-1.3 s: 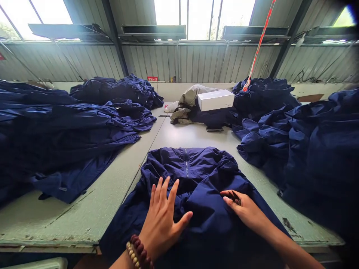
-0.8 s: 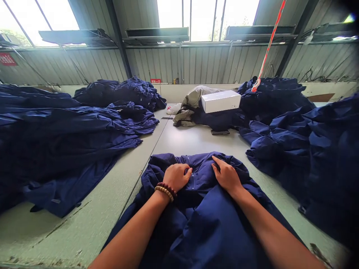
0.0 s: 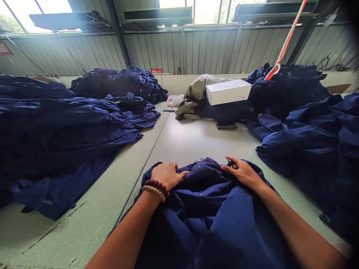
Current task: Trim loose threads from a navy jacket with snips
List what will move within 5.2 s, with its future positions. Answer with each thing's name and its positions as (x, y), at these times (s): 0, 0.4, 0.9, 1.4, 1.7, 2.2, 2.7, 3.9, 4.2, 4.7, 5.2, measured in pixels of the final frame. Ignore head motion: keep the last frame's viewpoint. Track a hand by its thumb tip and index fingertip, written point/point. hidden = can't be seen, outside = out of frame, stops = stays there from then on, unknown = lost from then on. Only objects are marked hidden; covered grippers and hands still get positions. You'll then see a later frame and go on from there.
navy hooded jacket: (203, 220) (202, 210) (203, 218) (204, 219) (205, 214) (204, 212) (205, 213) (207, 216) (207, 217) (207, 219) (206, 220)
black thread snips: (232, 164) (243, 160) (234, 167) (229, 160) (232, 159) (237, 157) (231, 171) (225, 182) (221, 185) stops
left hand: (187, 171)/(176, 172) (181, 156)/(179, 155) (178, 159)/(173, 174) (183, 173)/(186, 167) (182, 160)/(180, 158) (180, 162)/(178, 150) (190, 182)/(193, 187) (202, 180)/(205, 180) (204, 191)/(208, 192) (198, 182)/(201, 181) (200, 192)/(192, 172)
right hand: (220, 167)/(223, 159) (229, 159)/(231, 156) (225, 165)/(232, 176) (220, 161)/(222, 159) (228, 159)/(228, 159) (229, 158)/(233, 152) (220, 167)/(218, 155) (214, 183)/(209, 175) (219, 185)/(217, 186) (216, 187)/(214, 187) (211, 192)/(213, 189)

